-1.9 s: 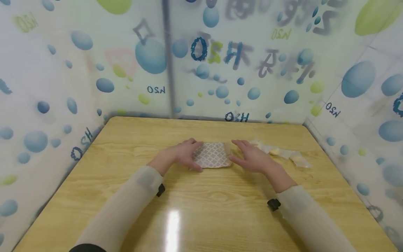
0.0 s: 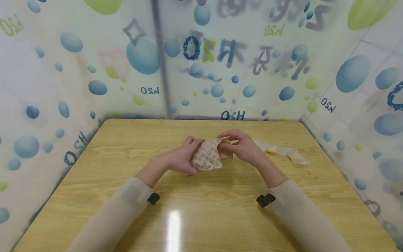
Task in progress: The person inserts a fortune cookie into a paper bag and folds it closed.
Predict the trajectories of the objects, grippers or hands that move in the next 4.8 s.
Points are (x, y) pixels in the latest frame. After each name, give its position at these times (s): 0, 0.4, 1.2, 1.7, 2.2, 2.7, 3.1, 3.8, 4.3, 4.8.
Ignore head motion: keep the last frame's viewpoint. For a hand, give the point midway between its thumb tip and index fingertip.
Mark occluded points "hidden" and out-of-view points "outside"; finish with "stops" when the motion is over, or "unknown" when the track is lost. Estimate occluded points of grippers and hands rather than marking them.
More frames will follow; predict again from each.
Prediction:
patterned brown paper bag: (209, 155) (211, 155) (207, 148) (210, 146) (211, 149) (211, 149) (210, 147) (206, 151) (201, 153) (201, 155)
wrapped fortune cookie: (297, 157) (297, 157) (297, 157) (297, 157) (297, 157) (297, 157) (297, 157) (295, 157) (294, 158) (277, 138)
left hand: (198, 156) (199, 158) (197, 151) (199, 150) (200, 151) (199, 152) (199, 149) (195, 155) (191, 157) (191, 159)
right hand: (216, 141) (214, 138) (220, 136) (215, 151) (222, 142) (235, 142) (277, 141) (293, 152) (291, 155) (277, 139)

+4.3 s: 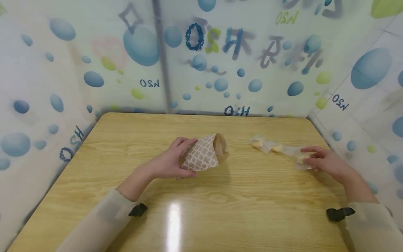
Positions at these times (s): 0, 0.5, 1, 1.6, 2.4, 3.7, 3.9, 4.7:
wrapped fortune cookie: (302, 159) (286, 139) (233, 138) (226, 144) (225, 143) hidden hidden hidden
wrapped fortune cookie: (280, 148) (280, 148) (280, 148) (280, 148) (280, 148) (280, 148) (280, 153) (290, 157)
right hand: (299, 155) (285, 139) (234, 137) (224, 142) (225, 145) (279, 144) (279, 147) (283, 150)

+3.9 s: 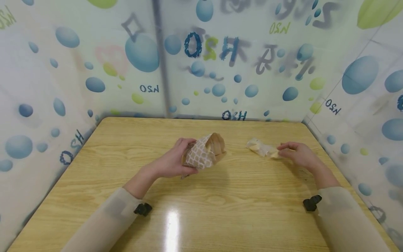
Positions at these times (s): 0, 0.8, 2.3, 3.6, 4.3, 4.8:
wrapped fortune cookie: (275, 154) (285, 159) (230, 148) (217, 148) stops
right hand: (275, 150) (279, 152) (229, 143) (224, 143) stops

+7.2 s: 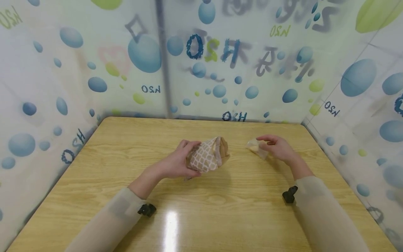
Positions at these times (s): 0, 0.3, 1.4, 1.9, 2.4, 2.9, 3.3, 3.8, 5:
wrapped fortune cookie: (256, 147) (258, 148) (242, 145) (230, 151) (224, 152) (223, 152) (221, 149) (220, 152) (217, 148)
right hand: (255, 142) (252, 146) (240, 143) (227, 147) (221, 148) (218, 149) (224, 143) (219, 148) (220, 143)

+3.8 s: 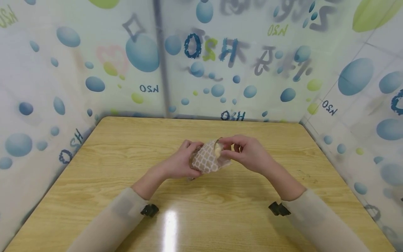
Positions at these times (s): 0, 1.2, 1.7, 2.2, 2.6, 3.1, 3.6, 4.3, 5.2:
patterned brown paper bag: (207, 158) (208, 155) (205, 149) (212, 146) (213, 149) (211, 154) (210, 157) stops
wrapped fortune cookie: (219, 151) (215, 148) (212, 139) (212, 141) (213, 144) (213, 147) (213, 148) (214, 150) hidden
left hand: (200, 159) (199, 159) (197, 153) (195, 141) (197, 144) (197, 145) (201, 147) (201, 151) (204, 159)
right hand: (217, 147) (218, 142) (217, 151) (224, 143) (225, 142) (223, 147) (220, 143) (218, 153) (215, 159)

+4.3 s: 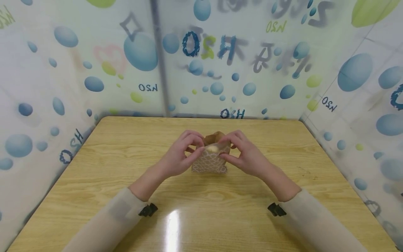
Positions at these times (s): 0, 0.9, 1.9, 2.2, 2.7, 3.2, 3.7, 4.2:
patterned brown paper bag: (210, 157) (211, 158) (209, 157) (209, 156) (209, 158) (209, 164) (210, 163) (211, 167)
left hand: (200, 149) (203, 157) (194, 143) (202, 144) (203, 148) (201, 150) stops

